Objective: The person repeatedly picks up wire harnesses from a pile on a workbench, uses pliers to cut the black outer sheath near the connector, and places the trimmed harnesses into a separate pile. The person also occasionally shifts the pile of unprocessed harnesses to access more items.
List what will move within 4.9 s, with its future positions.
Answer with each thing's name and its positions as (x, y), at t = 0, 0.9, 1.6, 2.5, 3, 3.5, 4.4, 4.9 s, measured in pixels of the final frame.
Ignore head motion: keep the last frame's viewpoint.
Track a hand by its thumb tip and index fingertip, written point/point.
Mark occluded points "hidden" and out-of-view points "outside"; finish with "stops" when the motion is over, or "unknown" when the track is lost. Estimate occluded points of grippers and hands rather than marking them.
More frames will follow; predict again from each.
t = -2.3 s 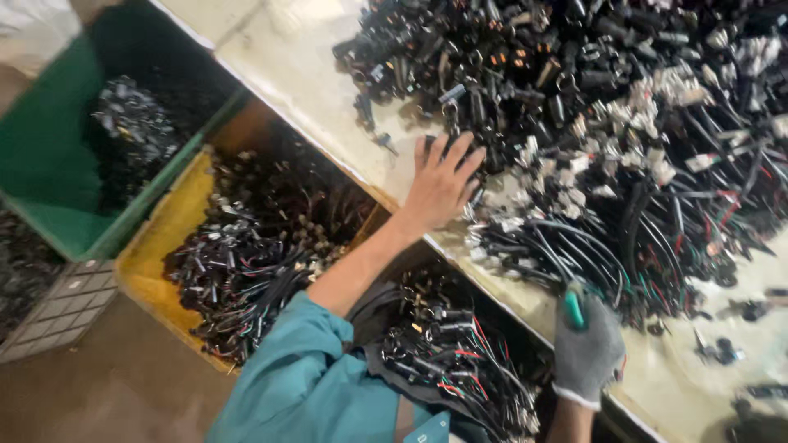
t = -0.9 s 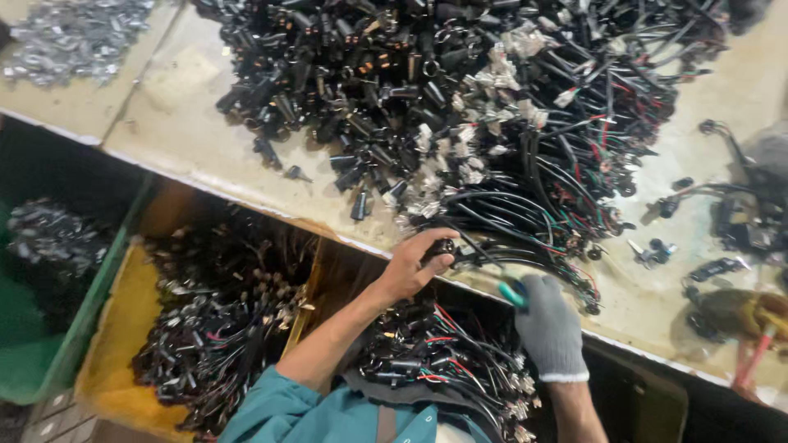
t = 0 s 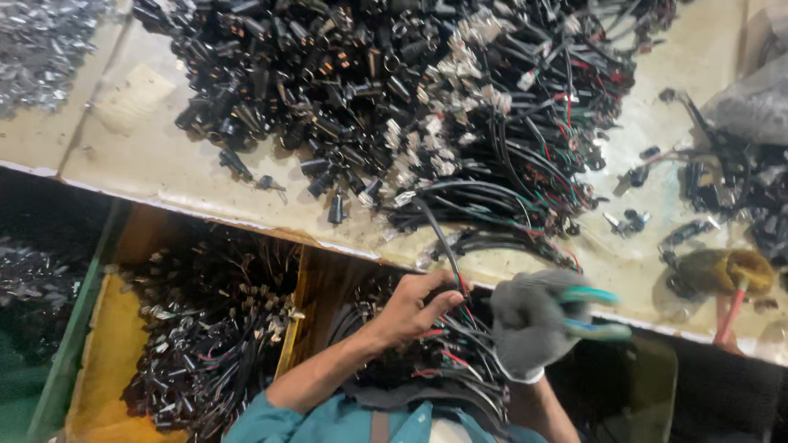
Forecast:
green-handled pliers: (586, 313) (481, 238) (528, 259) (550, 222) outside outside (528, 273) (542, 293)
black wire harness: hidden hidden hidden (512, 200) (591, 117) hidden hidden hidden
black wire harness: hidden hidden hidden hidden hidden (514, 249) (470, 243) (470, 254)
black ignition lock barrel: (336, 207) (336, 207) (336, 207) (336, 207) (336, 207) (336, 207) (337, 219) (434, 279)
left hand: (459, 297)/(466, 287) (445, 327)/(449, 312) (462, 215)/(477, 195) (471, 219)/(484, 199) (470, 211)/(480, 194) (469, 222)/(479, 203) (343, 212)/(332, 199) (439, 292)/(440, 274)
right hand: (508, 288)/(515, 300) (492, 248)/(495, 225) (532, 243)/(534, 235) (553, 218)/(562, 203) outside outside (535, 277)/(549, 260) (540, 294)/(553, 278)

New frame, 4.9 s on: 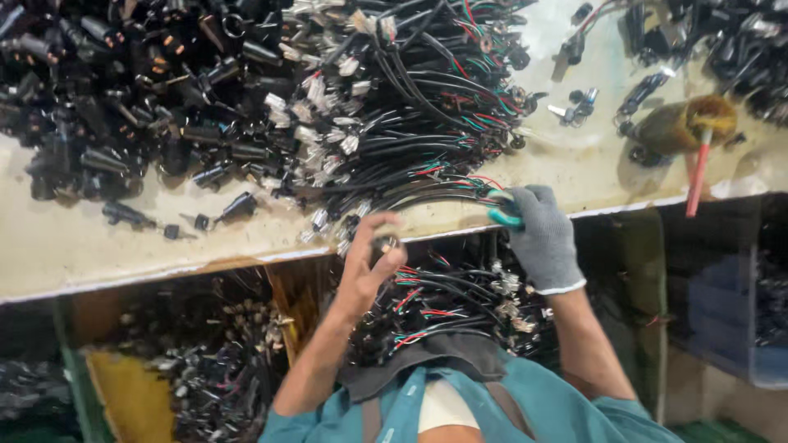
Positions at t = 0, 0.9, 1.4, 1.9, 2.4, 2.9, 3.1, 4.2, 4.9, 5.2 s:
green-handled pliers: (502, 209) (437, 302) (510, 250) (483, 211) (483, 207) (485, 265) (471, 300) (471, 189) (457, 218) (462, 219)
black wire harness: (419, 197) (382, 244) (388, 245) hidden hidden hidden hidden hidden hidden hidden
black wire harness: hidden hidden hidden (416, 189) (400, 189) (414, 224) (418, 216) (462, 281) hidden hidden
black ignition lock barrel: (383, 247) (410, 264) (397, 275) hidden hidden hidden hidden hidden hidden hidden
black ignition lock barrel: (236, 207) (236, 207) (236, 207) (236, 207) (243, 230) (422, 275) (420, 272) (392, 287) hidden hidden
black ignition lock barrel: hidden hidden hidden hidden hidden hidden hidden hidden (216, 175) (260, 214)
left hand: (395, 254)/(391, 234) (428, 258)/(436, 252) (417, 273)/(415, 254) (303, 239)/(274, 218) (235, 235)/(233, 204) (440, 280)/(444, 257) (443, 281)/(447, 257) (412, 320)/(453, 287) (225, 193)/(198, 179) (248, 213)/(248, 193)
right hand: (501, 210)/(509, 190) (444, 268)/(437, 262) (453, 257)/(457, 249) (486, 209)/(497, 198) (504, 214)/(508, 190) (452, 275)/(450, 267) (451, 273)/(451, 271) (462, 188)/(464, 182) (449, 220)/(452, 196) (457, 220)/(457, 197)

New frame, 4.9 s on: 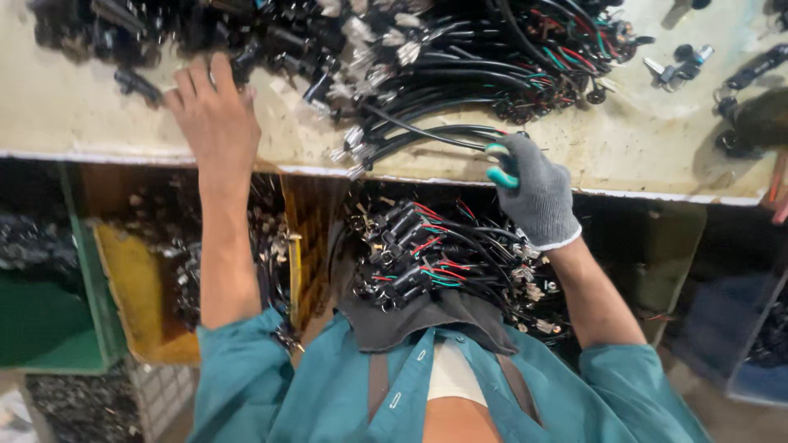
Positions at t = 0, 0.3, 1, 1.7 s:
green-handled pliers: (500, 166) (505, 168) (451, 254) (496, 203)
black wire harness: (427, 133) (425, 130) (396, 145) (395, 143)
black ignition lock barrel: (244, 63) (291, 116) (421, 229) (429, 217)
left hand: (251, 87)/(224, 63) (278, 111)/(280, 88) (423, 243)/(437, 208) (445, 234)/(448, 202)
right hand: (490, 168)/(502, 141) (499, 169)/(508, 142) (451, 238)/(457, 224) (458, 206)/(465, 201)

